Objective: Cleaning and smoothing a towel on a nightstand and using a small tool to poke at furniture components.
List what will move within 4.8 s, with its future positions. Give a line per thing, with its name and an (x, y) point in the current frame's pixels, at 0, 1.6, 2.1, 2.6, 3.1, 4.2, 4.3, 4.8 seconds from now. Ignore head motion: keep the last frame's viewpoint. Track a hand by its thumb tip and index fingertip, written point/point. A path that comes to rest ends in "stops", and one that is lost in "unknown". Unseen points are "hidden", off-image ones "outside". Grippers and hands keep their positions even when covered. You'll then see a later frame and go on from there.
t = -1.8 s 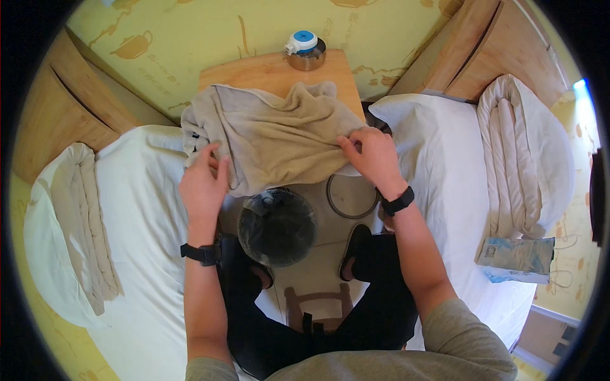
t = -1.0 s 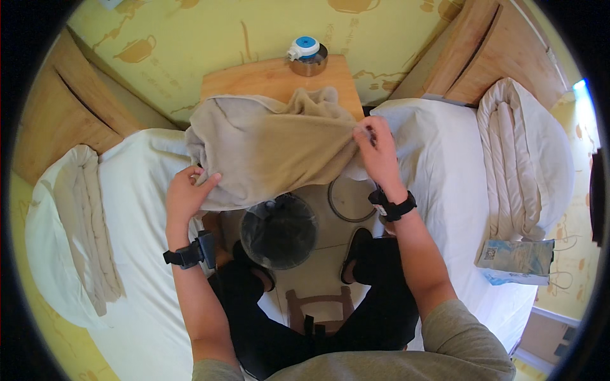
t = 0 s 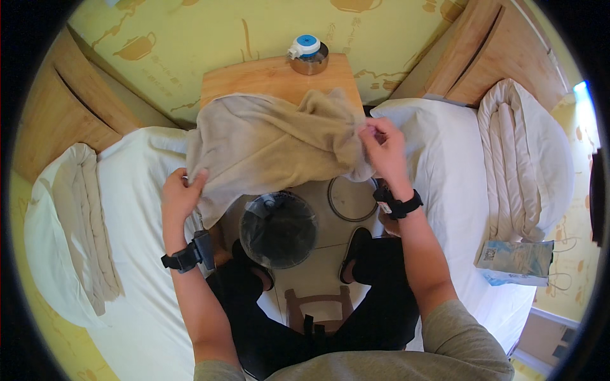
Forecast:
beige towel: (276, 143) (277, 133) (279, 128) (278, 127) (275, 128) (280, 130) stops
left hand: (206, 174)/(190, 174) (193, 155)/(168, 142) (190, 143)/(189, 129) (228, 161)/(224, 142) (241, 169)/(231, 169) (264, 173)/(256, 147) (265, 174)/(257, 146) (265, 178)/(258, 147)
right hand: (360, 130)/(361, 123) (363, 124)/(371, 106) (359, 124)/(366, 102) (329, 149)/(328, 124) (312, 163)/(312, 143) (330, 162)/(334, 151) (329, 161)/(332, 148) (297, 182)/(302, 150)

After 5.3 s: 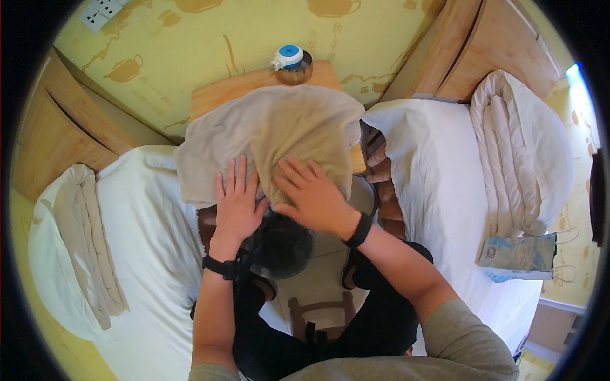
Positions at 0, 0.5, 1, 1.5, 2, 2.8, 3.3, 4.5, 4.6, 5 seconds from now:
beige towel: (272, 141) (274, 141) (277, 141) (272, 143) (273, 142) (257, 145) (265, 144) stops
right hand: (279, 211)/(278, 174) (280, 208)/(282, 170) (270, 218)/(274, 183) (275, 209)/(276, 176) (279, 202)/(280, 172) (292, 193)/(289, 164) (331, 158)/(335, 131) (323, 164)/(330, 135) (328, 161)/(336, 133) (291, 197)/(291, 164)

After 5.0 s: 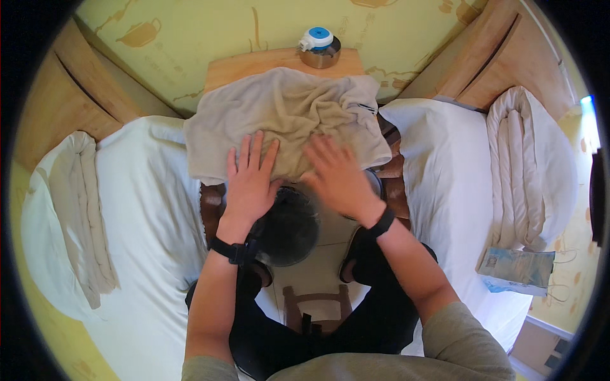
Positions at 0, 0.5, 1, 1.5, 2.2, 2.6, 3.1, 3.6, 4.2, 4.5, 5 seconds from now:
left hand: (278, 181)/(276, 141) (277, 181)/(276, 140) (278, 181)/(278, 139) (276, 181)/(276, 140) (300, 201)/(289, 158) (286, 172)/(278, 145) (277, 158)/(274, 132) (280, 168)/(278, 141) (235, 164)/(223, 140) (265, 176)/(253, 150) (254, 154)/(240, 131)
right hand: (305, 183)/(308, 148) (303, 183)/(306, 146) (310, 179)/(318, 141) (306, 184)/(307, 154) (316, 165)/(327, 131) (299, 189)/(310, 150) (332, 150)/(338, 123) (301, 177)/(307, 141) (336, 153)/(342, 130) (332, 146)/(338, 119) (317, 161)/(323, 130)

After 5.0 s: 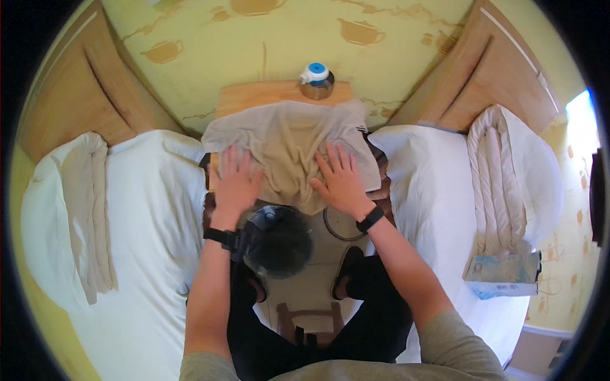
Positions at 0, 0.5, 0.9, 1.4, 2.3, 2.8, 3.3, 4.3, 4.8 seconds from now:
beige towel: (289, 150) (292, 149) (289, 150) (293, 155) (293, 152) (290, 162) (292, 161) (294, 168) (297, 166)
left hand: (258, 172)/(246, 151) (260, 148)/(246, 129) unknown
right hand: (314, 180)/(320, 153) (313, 141)/(326, 120) (313, 152)/(324, 127) (312, 161)/(322, 136) (314, 174)/(320, 149) (324, 183)/(326, 158) (326, 184)/(323, 163) (339, 176)/(342, 144) (337, 169)/(339, 141)

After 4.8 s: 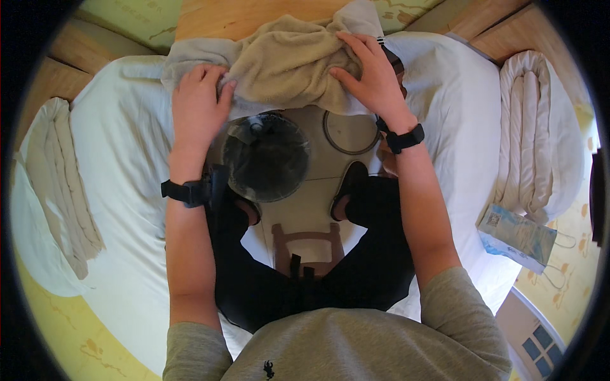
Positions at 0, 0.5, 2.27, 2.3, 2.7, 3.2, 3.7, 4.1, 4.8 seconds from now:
left hand: (231, 82)/(222, 72) (236, 89)/(226, 79) (243, 74)/(239, 51) (243, 74)/(239, 51) (260, 83)/(256, 63) (258, 66)/(252, 47) (236, 67)/(227, 44) (237, 67)/(229, 45) (227, 76)/(221, 52)
right hand: (336, 70)/(341, 35) (337, 75)/(342, 40) (322, 55)/(333, 24) (324, 55)/(334, 24) (326, 52)/(337, 23) (328, 55)/(335, 28) (325, 59)/(316, 38) (328, 65)/(321, 43) (337, 68)/(341, 41)

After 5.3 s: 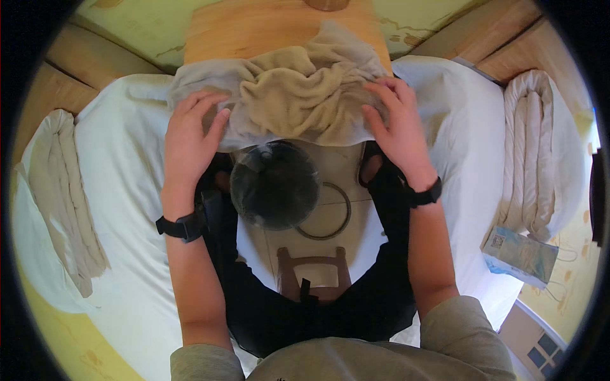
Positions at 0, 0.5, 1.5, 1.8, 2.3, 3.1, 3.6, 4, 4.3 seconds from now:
beige towel: (288, 95) (291, 89) (276, 85) (276, 93) (282, 95) (285, 85) (282, 66) (280, 68) (288, 75)
left hand: (225, 114)/(219, 97) (234, 131)/(227, 116) (230, 123)/(212, 90) (253, 137)/(252, 109) (204, 126)/(210, 90) (204, 107)/(194, 94) (233, 118)/(219, 86) (218, 117)/(184, 87) (184, 109)/(162, 83)
right hand: (366, 111)/(368, 88) (356, 114)/(354, 92) (342, 113)/(350, 78) (351, 119)/(350, 95) (372, 92)/(378, 66) (373, 89)/(379, 71) (332, 116)/(342, 69) (331, 122)/(336, 90) (402, 86)/(408, 72)

